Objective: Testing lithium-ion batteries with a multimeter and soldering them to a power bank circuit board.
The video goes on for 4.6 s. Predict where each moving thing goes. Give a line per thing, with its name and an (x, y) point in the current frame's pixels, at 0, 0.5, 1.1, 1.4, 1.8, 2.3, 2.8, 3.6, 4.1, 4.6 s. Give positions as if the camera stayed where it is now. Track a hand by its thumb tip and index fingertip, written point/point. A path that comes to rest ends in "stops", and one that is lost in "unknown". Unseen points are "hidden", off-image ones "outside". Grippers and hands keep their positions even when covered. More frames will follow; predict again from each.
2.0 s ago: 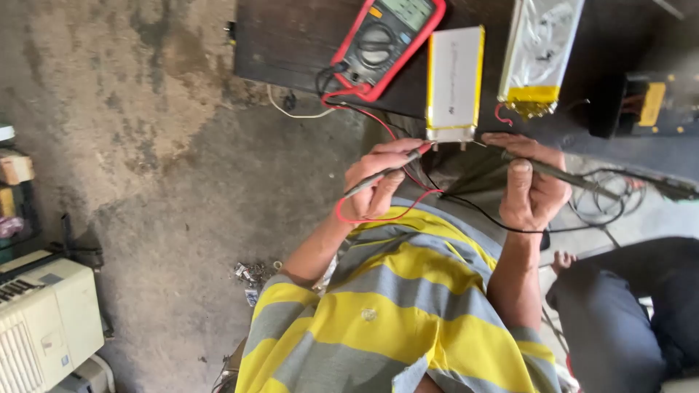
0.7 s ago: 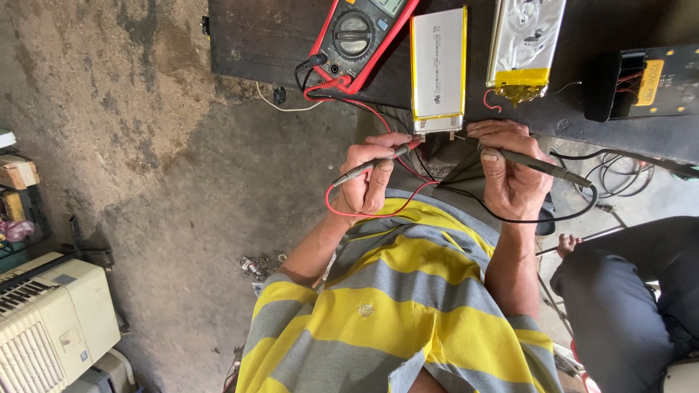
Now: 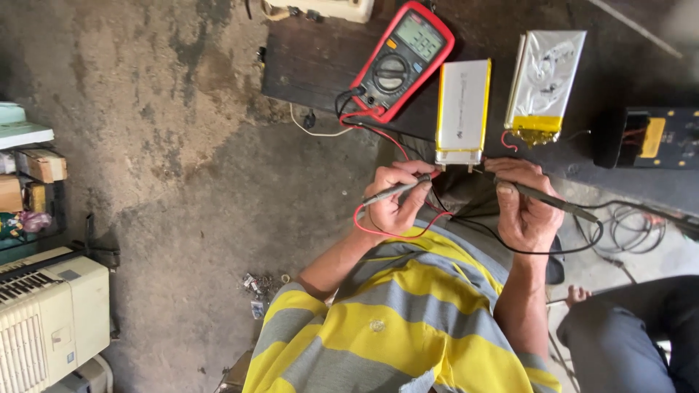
test probe with red lead: (400, 188) (400, 187) (461, 229) (468, 254) (472, 244) (469, 238) (474, 234) (475, 240) (533, 252) hidden
test probe with black lead: (541, 196) (538, 196) (517, 254) (493, 227) (494, 221) (491, 218) (497, 220) (501, 225) (554, 254) (532, 253)
white pouch battery with yellow edges: (463, 110) (463, 110) (463, 110) (463, 110) (456, 112) (451, 110) outside (550, 1) (550, 1) hidden
black power bank case with yellow strap: (612, 139) (612, 139) (612, 139) (612, 139) (612, 139) (612, 139) (612, 139) (626, 139) (595, 189) (470, 214)
black power bank circuit board: (671, 139) (671, 139) (671, 139) (671, 139) (671, 139) (671, 139) (671, 139) (671, 139) (597, 219) (470, 243)
left hand: (430, 186)/(414, 184) (430, 181)/(414, 184) (449, 255)/(470, 248) (471, 245)/(488, 250) (410, 126)/(484, 130) (423, 127)/(462, 138) (510, 15)/outside (641, 184)/outside (560, 223)/(637, 185) (447, 242)/(503, 215)
right hand: (503, 181)/(497, 172) (501, 182)/(497, 173) (495, 230)/(478, 221) (485, 211)/(465, 219) (481, 205)/(467, 212) (480, 201)/(467, 208) (485, 201)/(471, 212) (488, 204)/(475, 211) (532, 248)/(543, 224) (476, 277)/(524, 231)

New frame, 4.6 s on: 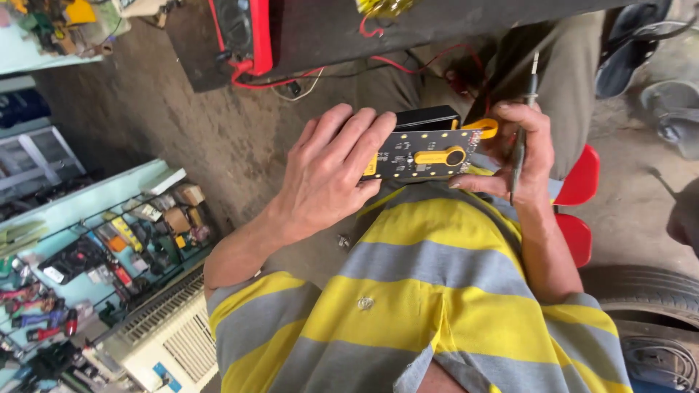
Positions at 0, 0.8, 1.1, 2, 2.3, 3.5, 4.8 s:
test probe with black lead: (521, 140) (490, 155) (494, 156) (486, 157) (485, 153) (519, 143) (463, 150)
black power bank case with yellow strap: (415, 122) (405, 129) (359, 167) (352, 174) (370, 187) (330, 198) (333, 167)
black power bank circuit board: (424, 156) (418, 162) (423, 164) (416, 169) (415, 162) (414, 137) (384, 109)
left hand: (374, 166)/(393, 117) (371, 178)/(383, 126) (373, 193)/(376, 125) (371, 203)/(377, 143) (362, 200)/(375, 131) (320, 143)/(369, 126) (299, 130)/(329, 103)
right hand: (456, 192)/(502, 115) (438, 192)/(458, 128) (439, 198)/(458, 132) (436, 194)/(454, 132) (443, 204)/(449, 129) (485, 109)/(467, 164) (415, 143)/(419, 144)

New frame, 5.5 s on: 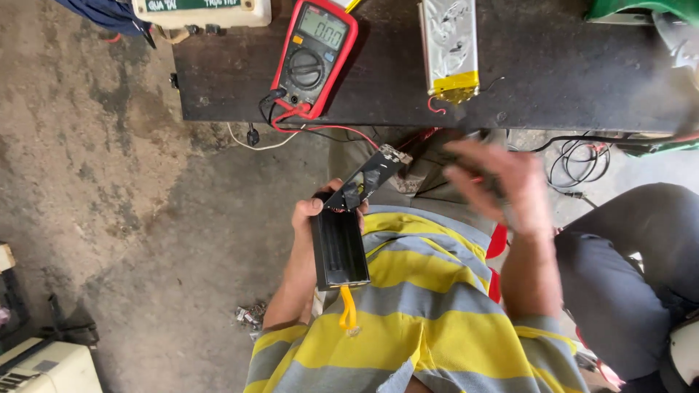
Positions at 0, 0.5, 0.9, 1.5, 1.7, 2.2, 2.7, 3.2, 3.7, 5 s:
test probe with black lead: (489, 183) (438, 46) (461, 105) (485, 165) (494, 186) (492, 167) (508, 141) (515, 140) (530, 147) (508, 150)
silver battery pack with yellow tape and wires: (450, 46) (463, 73) (511, 77) (574, 82) stops
black power bank case with yellow strap: (339, 242) (333, 236) (341, 225) (416, 155) (447, 101) (475, 83) (478, 58) (479, 44) hidden outside
black power bank circuit board: (367, 179) (368, 166) (376, 151) (455, 103) (468, 82) (481, 77) (481, 74) (488, 106) (511, 106) (468, 65)
left hand: (320, 204)/(346, 196) (318, 194)/(338, 191) (325, 180)/(364, 173) (403, 90)/(416, 111) (438, 39)/(427, 54) (466, 37)/(440, 43) outside/(440, 23) outside unknown
right hand: (451, 172)/(449, 146) (479, 31)/(425, 36) unknown

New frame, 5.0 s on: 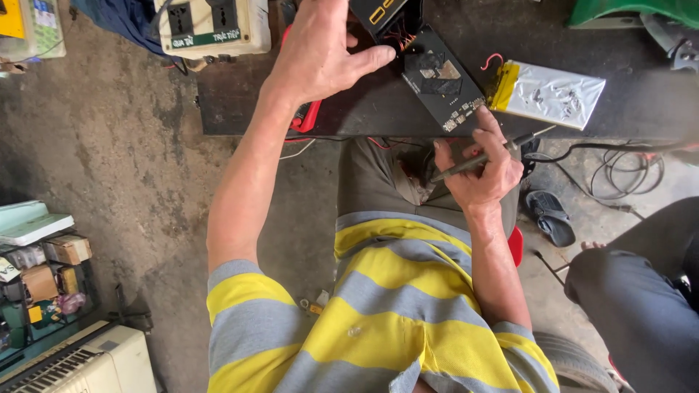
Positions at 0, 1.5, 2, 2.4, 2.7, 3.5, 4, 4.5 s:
red digital multimeter: (306, 109) (306, 109) (319, 162) (419, 156) hidden hidden hidden hidden
test probe with black lead: (481, 159) (453, 187) (480, 166) hidden hidden hidden hidden hidden
silver battery pack with yellow tape and wires: (547, 95) (547, 95) (547, 95) (547, 95) (547, 95) (542, 183) (432, 225) (425, 223)
right hand: (442, 140)/(478, 137) (445, 198)/(477, 165) (463, 167)/(474, 151) (482, 154)/(488, 141) (500, 158)/(504, 153) (502, 208)/(554, 164) (418, 261)/(422, 206) (426, 261)/(414, 215)

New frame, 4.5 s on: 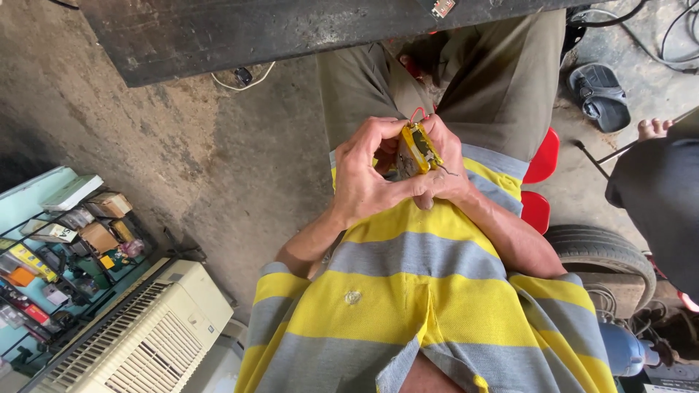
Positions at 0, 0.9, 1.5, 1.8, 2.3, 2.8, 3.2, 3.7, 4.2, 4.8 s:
silver battery pack with yellow tape and wires: (421, 150) (423, 153) (425, 153) (422, 151) (396, 153) (397, 160) (397, 160) (393, 152) stops
left hand: (438, 177)/(408, 122) (436, 188)/(432, 156) (441, 171)/(420, 154) (436, 173)/(409, 123) (398, 163)/(384, 142) (400, 173)/(396, 147) (399, 171)/(394, 148) (402, 163)/(393, 138) (406, 165)/(399, 140) (395, 166)/(392, 141)
right hand: (423, 200)/(408, 138) (416, 200)/(418, 131) (410, 192)/(394, 110) (395, 180)/(399, 109) (406, 171)/(435, 128) (409, 178)/(417, 142) (403, 168)/(406, 143) (405, 162)/(430, 149) (409, 164)/(422, 154) (401, 158)/(404, 155)

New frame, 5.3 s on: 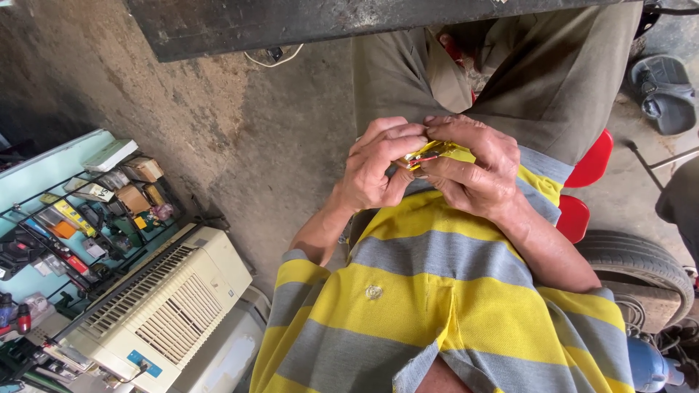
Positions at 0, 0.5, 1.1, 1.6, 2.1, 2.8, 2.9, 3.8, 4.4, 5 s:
silver battery pack with yellow tape and wires: (424, 154) (428, 153) (425, 137) (426, 160) (434, 159) (422, 146) (420, 142) outside (414, 102) (396, 107)
left hand: (424, 169)/(425, 137) (429, 163)/(429, 134) (430, 148)/(427, 124) (427, 172)/(422, 149) (432, 174)/(438, 171) (428, 164)/(418, 122) (424, 154)/(412, 115) (450, 118)/(446, 69) (429, 119)/(417, 69) (424, 153)/(412, 78)
right hand: (417, 166)/(417, 165) (423, 162)/(425, 157) (421, 147)/(426, 140) (431, 170)/(432, 146) (453, 175)/(451, 144) (430, 170)/(442, 119) (424, 173)/(436, 117) outside (415, 138)/(430, 113) (462, 116)/(472, 102)

